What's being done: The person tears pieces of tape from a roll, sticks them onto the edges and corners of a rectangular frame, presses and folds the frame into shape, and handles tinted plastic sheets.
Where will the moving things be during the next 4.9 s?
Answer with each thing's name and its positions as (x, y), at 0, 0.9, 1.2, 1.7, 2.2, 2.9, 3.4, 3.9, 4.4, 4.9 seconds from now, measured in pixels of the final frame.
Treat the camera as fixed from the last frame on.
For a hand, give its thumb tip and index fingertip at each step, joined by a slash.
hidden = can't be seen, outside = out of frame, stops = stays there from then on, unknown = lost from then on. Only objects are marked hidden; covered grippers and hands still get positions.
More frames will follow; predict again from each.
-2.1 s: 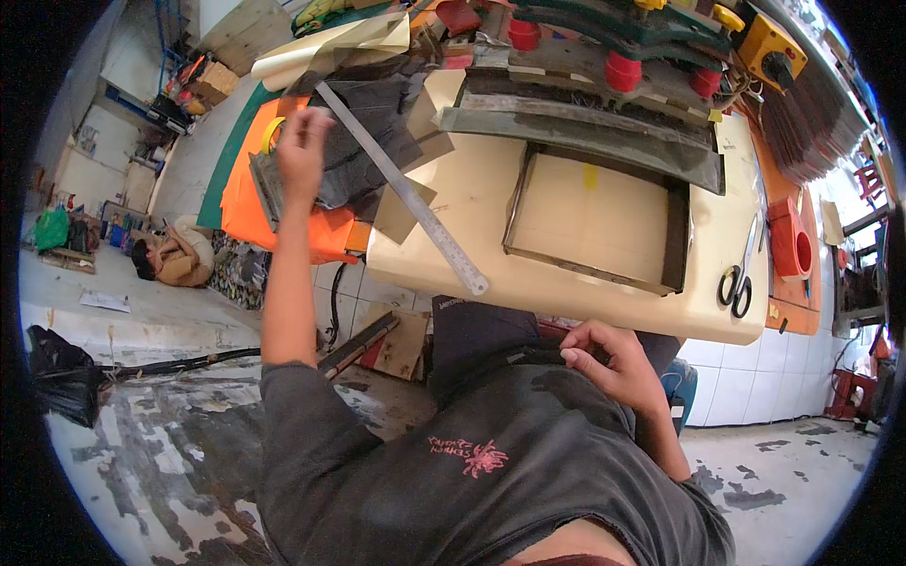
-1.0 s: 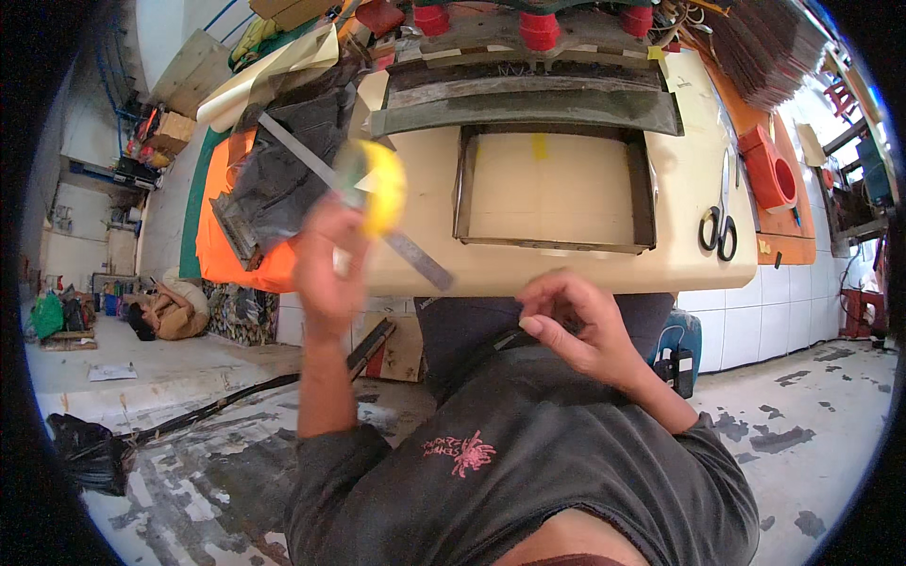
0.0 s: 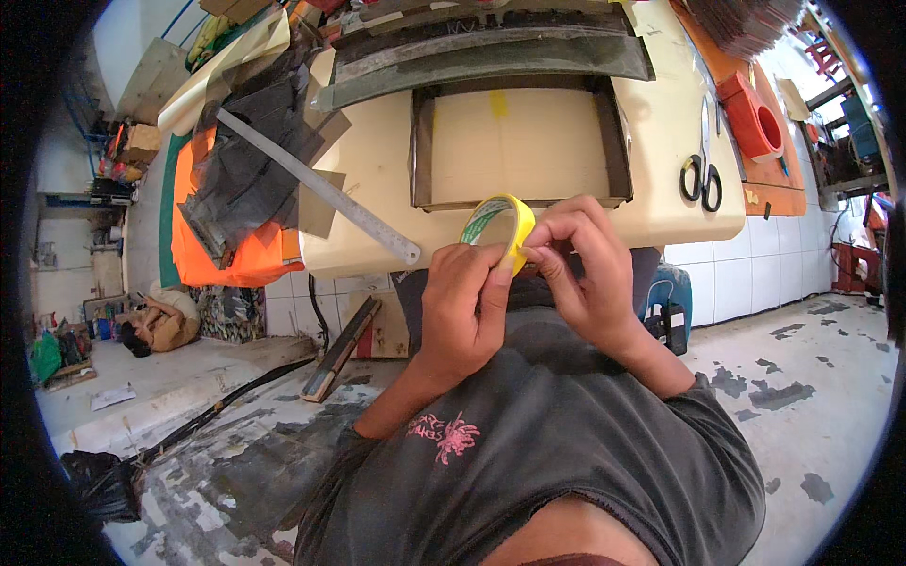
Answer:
yellow tape roll: (498, 235) (465, 257) (476, 259) (491, 278) (256, 220) (266, 229) stops
long steel ruler: (317, 185) (317, 185) (317, 185) (317, 185) (317, 185) (317, 185) (317, 185) (291, 193) (289, 192) (297, 187)
small piece of yellow tape: hidden hidden hidden (564, 268) (578, 257) (517, 294) hidden hidden hidden hidden
left hand: (507, 269)/(506, 257) (484, 307)/(481, 282) (515, 310)/(514, 281) (531, 331)/(528, 303) (276, 235)/(263, 229) (296, 266)/(293, 239) (239, 161)/(214, 169) (255, 156)/(223, 167) (248, 154)/(218, 160) (256, 142)/(228, 151)
right hand: (525, 252)/(534, 241) (507, 300)/(512, 282) (530, 300)/(541, 286) (572, 269)/(574, 263) (581, 250)/(586, 243) (518, 290)/(526, 285) (525, 283)/(534, 276) (534, 275)/(541, 269) (546, 282)/(553, 278) (559, 276)/(565, 269)

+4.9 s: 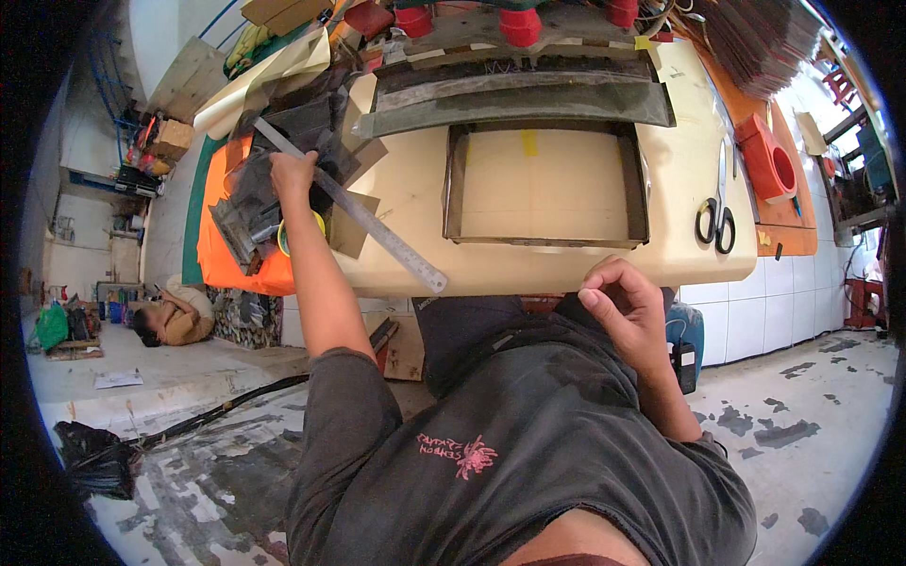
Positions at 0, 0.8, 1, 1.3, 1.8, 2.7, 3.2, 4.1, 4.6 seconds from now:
long steel ruler: (345, 201) (250, 233) (278, 258) (427, 268) (501, 313) (409, 299) stops
small piece of yellow tape: hidden hidden hidden hidden hidden hidden (511, 220) (444, 212) (451, 210)
left hand: (311, 154)/(281, 159) (218, 194)/(240, 194) (260, 261)/(259, 230) (396, 333)/(400, 295) (462, 367)/(456, 331) (417, 277)/(404, 238) (456, 259)/(443, 226) (424, 255)/(413, 223) (425, 261)/(414, 228)
right hand: (582, 295)/(587, 290) (571, 293)/(575, 290) (559, 301)/(562, 298) (533, 305)/(538, 299) (495, 281)/(507, 286) (497, 292)/(504, 288) (519, 229)/(517, 215) (449, 227)/(442, 205) (456, 228)/(445, 204)

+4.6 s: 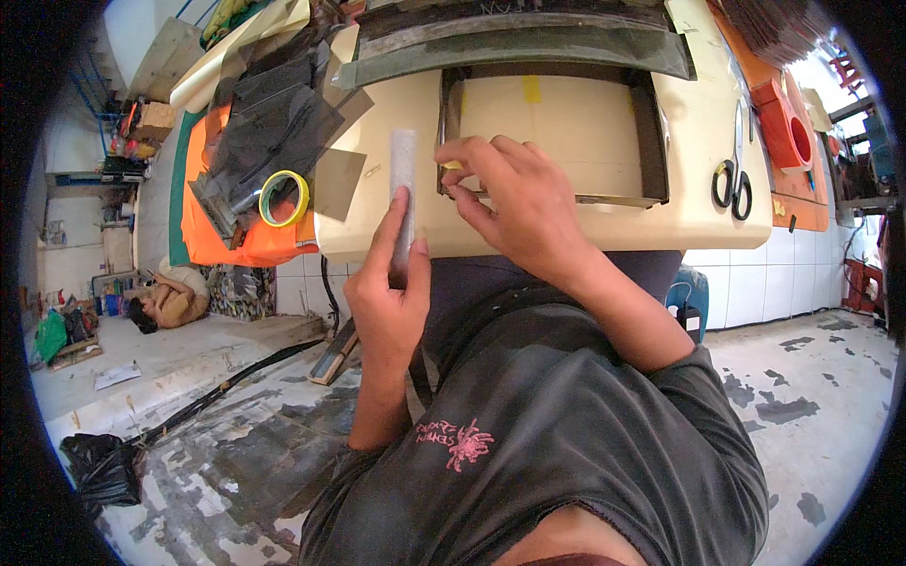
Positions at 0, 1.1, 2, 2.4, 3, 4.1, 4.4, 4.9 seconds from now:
long steel ruler: (401, 263) (424, 272) (422, 249) (421, 242) (412, 239) (417, 244) stops
small piece of yellow tape: (453, 166) (486, 138) (460, 138) (456, 138) (447, 142) (449, 143) (446, 145) (445, 136)
left hand: (415, 242)/(397, 193) (437, 257)/(425, 209) (434, 241)/(423, 197) (433, 235)/(422, 195) (421, 231)/(411, 190) (427, 237)/(418, 195) stops
right hand: (461, 191)/(445, 156) (478, 174)/(481, 127) (468, 162)/(459, 125) (457, 165)/(454, 132) (443, 162)/(446, 136) (444, 166)/(450, 136) (442, 166)/(446, 137) (451, 140)/(453, 132)

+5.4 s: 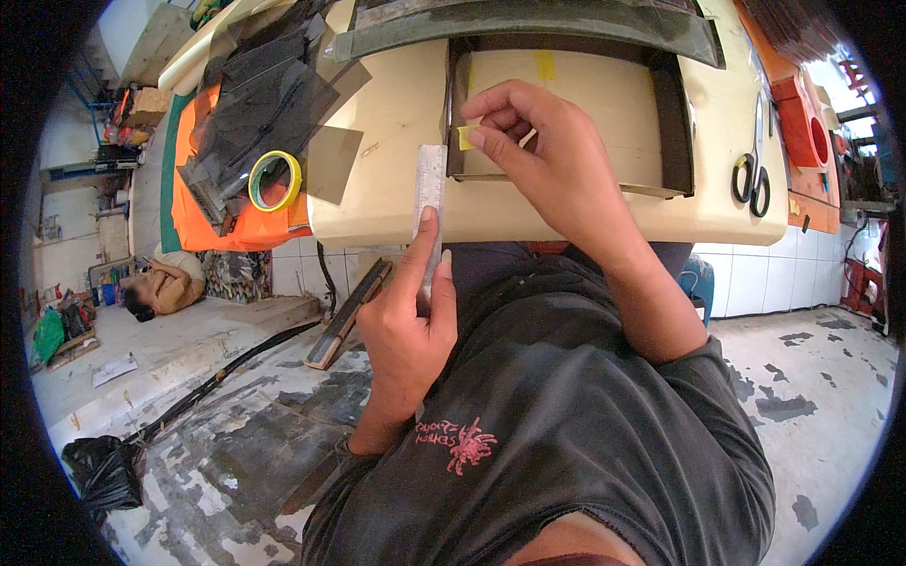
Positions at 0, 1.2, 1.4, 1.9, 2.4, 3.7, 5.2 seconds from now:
left hand: (439, 267)/(430, 210) (437, 264)/(425, 208) (440, 262)/(430, 205) (449, 264)/(437, 205) (446, 265)/(435, 207) (445, 268)/(434, 208) (452, 261)/(443, 197)
right hand: (477, 130)/(478, 118) (476, 147)/(486, 132) (476, 146)/(487, 131) (480, 142)/(493, 131) (480, 139)/(481, 127) (472, 128)/(463, 111) (477, 112)/(486, 89)

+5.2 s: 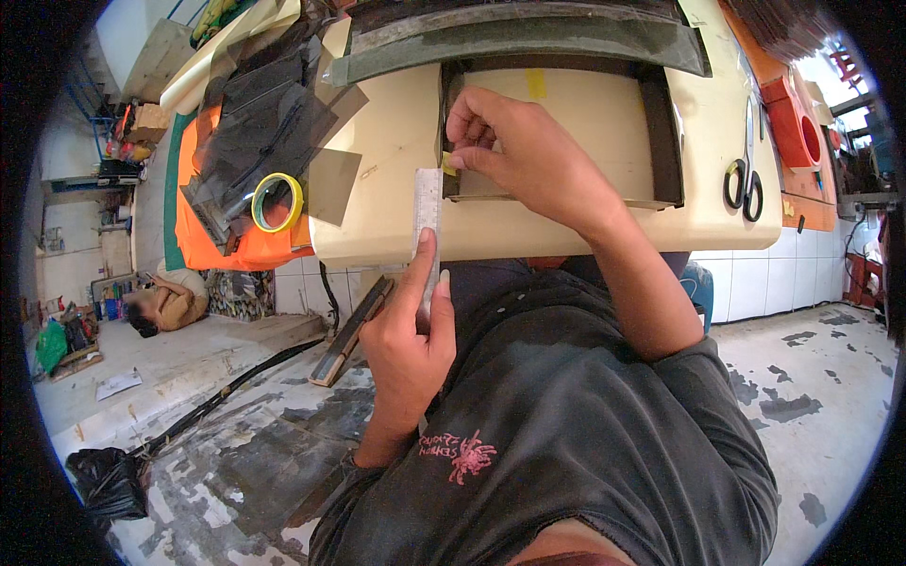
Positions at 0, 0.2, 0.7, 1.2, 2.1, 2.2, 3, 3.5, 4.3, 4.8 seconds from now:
right hand: (456, 155)/(462, 134) (462, 157)/(472, 145) (468, 160)/(471, 155) (464, 161)/(469, 157) (469, 161)/(472, 153) (469, 162)/(472, 154) (474, 172)/(480, 164) (462, 160)/(448, 148) (458, 164)/(457, 152) (468, 184)/(474, 167)

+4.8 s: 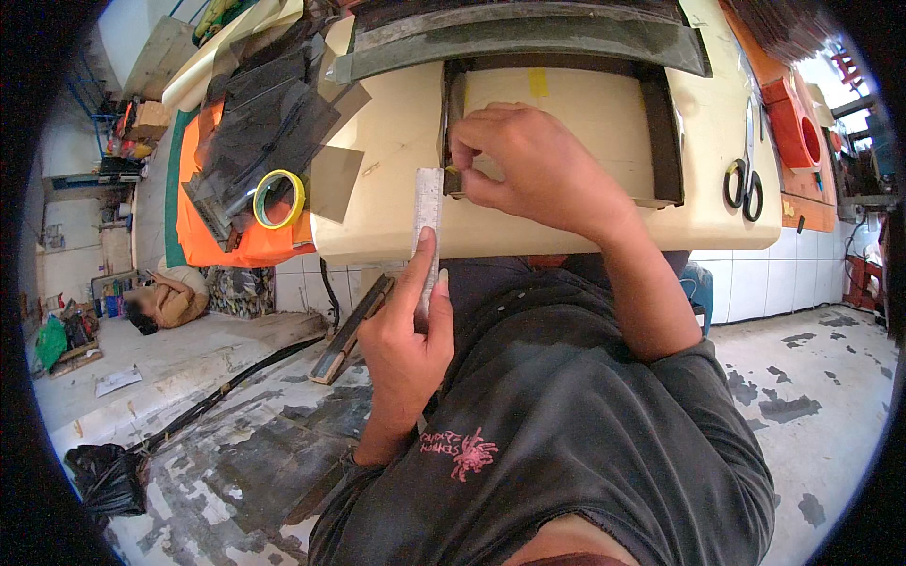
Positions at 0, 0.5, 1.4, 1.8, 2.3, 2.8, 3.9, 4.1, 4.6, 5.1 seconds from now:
long steel ruler: (425, 300) (426, 299) (411, 280) (408, 274) (394, 277) (392, 282) (413, 288) (416, 286) (420, 282) (424, 280)
small piece of yellow tape: (453, 168) (470, 167) (492, 116) (468, 177) (444, 208) (441, 213) (449, 213) (450, 213) (454, 214) (457, 217)
left hand: (438, 286)/(426, 233) (438, 283)/(428, 231) (425, 267)/(408, 221) (420, 258)/(402, 214) (406, 263)/(388, 217) (406, 265)/(389, 221) (427, 278)/(416, 227) (427, 277)/(418, 227) (433, 271)/(422, 222) (436, 268)/(425, 218)
right hand: (472, 173)/(477, 157) (490, 174)/(492, 155) (510, 125)/(513, 115) (489, 188)/(493, 173) (475, 215)/(473, 198) (470, 219)/(467, 200) (475, 216)/(476, 199) (475, 214)/(475, 198) (482, 219)/(481, 200) (485, 218)/(483, 199)

